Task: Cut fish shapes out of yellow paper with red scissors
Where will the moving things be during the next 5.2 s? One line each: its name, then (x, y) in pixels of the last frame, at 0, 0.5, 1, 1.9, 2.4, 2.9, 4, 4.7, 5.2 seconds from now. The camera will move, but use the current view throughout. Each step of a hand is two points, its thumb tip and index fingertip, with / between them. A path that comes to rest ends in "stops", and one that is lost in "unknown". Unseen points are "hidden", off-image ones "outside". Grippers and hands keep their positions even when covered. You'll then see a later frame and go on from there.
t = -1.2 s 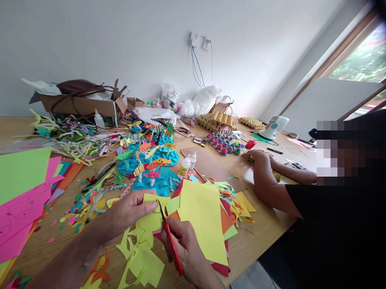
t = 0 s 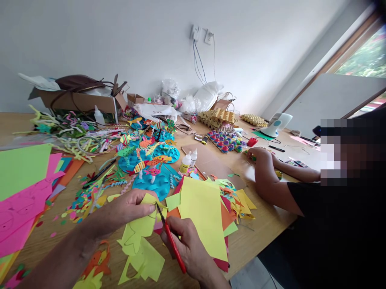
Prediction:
red-handled scissors: (169, 234) (169, 236) (173, 231) (160, 221) (158, 219) (158, 218) (162, 219) (165, 223) (167, 226)
yellow paper with fish outline: (143, 223) (142, 225) (143, 218) (134, 187) (134, 190) (136, 191) hidden (137, 186) (139, 188)
left hand: (159, 208)/(153, 217) (159, 211)/(152, 219) (158, 202)/(153, 212) (149, 186)/(150, 181) stops
right hand: (158, 230)/(172, 244) (160, 230)/(173, 244) (163, 225)/(174, 242) (152, 208)/(149, 228) (151, 208)/(149, 225) (150, 208)/(152, 224) (154, 213)/(161, 229) (155, 217)/(162, 236) (156, 216)/(163, 238)

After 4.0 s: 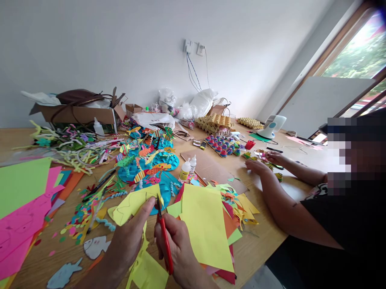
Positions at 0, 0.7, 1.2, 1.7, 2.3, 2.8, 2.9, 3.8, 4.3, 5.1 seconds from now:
red-handled scissors: (164, 230) (166, 234) (168, 237) stops
yellow paper with fish outline: hidden (138, 197) (139, 199) (139, 199) (142, 198) (142, 198) (142, 196) (144, 197) (146, 199) (146, 203)
right hand: (156, 224)/(163, 241) (157, 228)/(164, 248) (158, 227)/(165, 250) (156, 233)/(168, 251) (155, 234)/(166, 251) (155, 236)/(167, 252) (155, 235)/(167, 251) stops

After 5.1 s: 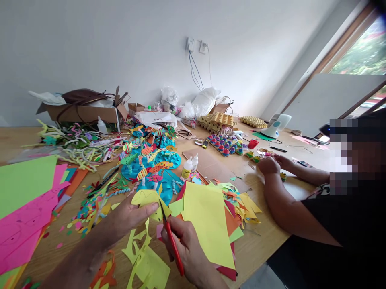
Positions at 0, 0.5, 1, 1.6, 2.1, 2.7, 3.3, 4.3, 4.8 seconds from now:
red-handled scissors: (170, 233) (170, 232) (170, 233) (171, 233) (170, 234) (171, 238) (172, 241) (177, 244) (171, 232)
yellow paper with fish outline: (149, 199) (150, 198) (150, 198) (152, 198) (152, 200) (149, 205) (149, 220) (149, 228) (155, 199)
left hand: (160, 203)/(164, 203) (161, 200)/(163, 204) (161, 200)/(162, 207) (163, 203)/(166, 209) (162, 203)/(162, 210) (160, 207)/(159, 215) (161, 213)/(161, 220) (159, 219)/(160, 222) (163, 197)/(159, 211)
right hand: (159, 228)/(169, 246) (161, 226)/(170, 243) (161, 226)/(170, 245) (162, 226)/(172, 245) (163, 229)/(170, 247) (159, 234)/(173, 248) (160, 236)/(175, 252) (168, 241)/(183, 254) (161, 228)/(169, 246)

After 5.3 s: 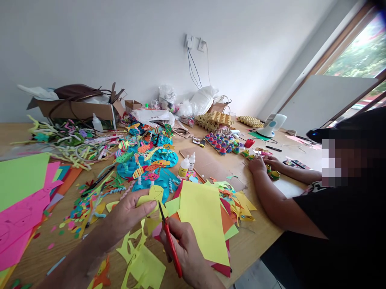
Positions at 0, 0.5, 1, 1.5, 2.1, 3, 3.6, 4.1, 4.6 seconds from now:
red-handled scissors: (168, 234) (169, 237) (169, 238) (170, 239) (169, 239) (170, 239) (174, 242) stops
yellow paper with fish outline: (151, 201) (152, 201) (152, 203) (151, 203) (151, 205) (153, 208) (157, 213) (161, 215) (161, 215)
left hand: (162, 201)/(168, 201) (159, 203)/(161, 209) (159, 206)/(161, 211) (155, 208)/(159, 199) (156, 210)/(163, 208) (156, 206)/(158, 208) (162, 202)/(159, 208) (164, 206)/(168, 213) (164, 203)/(166, 205)
right hand: (159, 229)/(168, 247) (158, 233)/(170, 250) (158, 234)/(172, 248) (161, 235)/(176, 247) (161, 235)/(175, 248) (163, 234)/(176, 246) (165, 227)/(168, 250) (168, 225)/(158, 252) (168, 226)/(160, 249)

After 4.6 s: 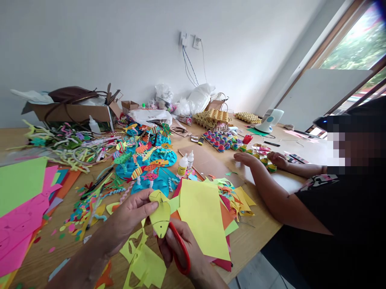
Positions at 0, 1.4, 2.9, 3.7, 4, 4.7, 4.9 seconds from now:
red-handled scissors: (176, 240) (176, 249) (176, 253) (175, 253) (170, 244) (164, 211) (177, 196)
yellow paper with fish outline: (160, 214) (165, 215) (164, 221) (160, 231) (155, 235) (143, 244) (147, 230)
left hand: (162, 202)/(165, 204) (165, 204)/(165, 215) (166, 205)/(159, 218) (162, 210)/(150, 224) unknown
right hand: (167, 225)/(160, 248) (158, 228)/(164, 253) (156, 232)/(155, 251) (155, 232)/(160, 251) (154, 239)/(164, 258) (154, 223)/(159, 220) (161, 210)/(168, 204)

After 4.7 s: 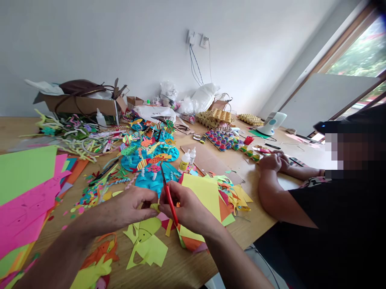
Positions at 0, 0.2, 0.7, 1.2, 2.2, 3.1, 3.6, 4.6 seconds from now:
red-handled scissors: (169, 197) (181, 184) (177, 173) (172, 174) (158, 207) (161, 209) (163, 212) (164, 217)
yellow paper with fish outline: (149, 224) (154, 211) (142, 179) (134, 178) (128, 176) (132, 177) (133, 177) (135, 180)
left hand: (159, 210)/(149, 219) (155, 187)/(155, 199) (161, 182)/(159, 175) (155, 177)/(153, 173) (147, 174)/(149, 179) (152, 176)/(154, 182) (152, 178)/(153, 186) (151, 186)/(151, 195)
right hand: (159, 206)/(164, 204) (166, 194)/(172, 190) (162, 173)/(168, 173) (155, 177)/(161, 176) (151, 200)/(157, 214) (153, 204)/(161, 218) (153, 205)/(162, 223) (155, 213)/(167, 225)

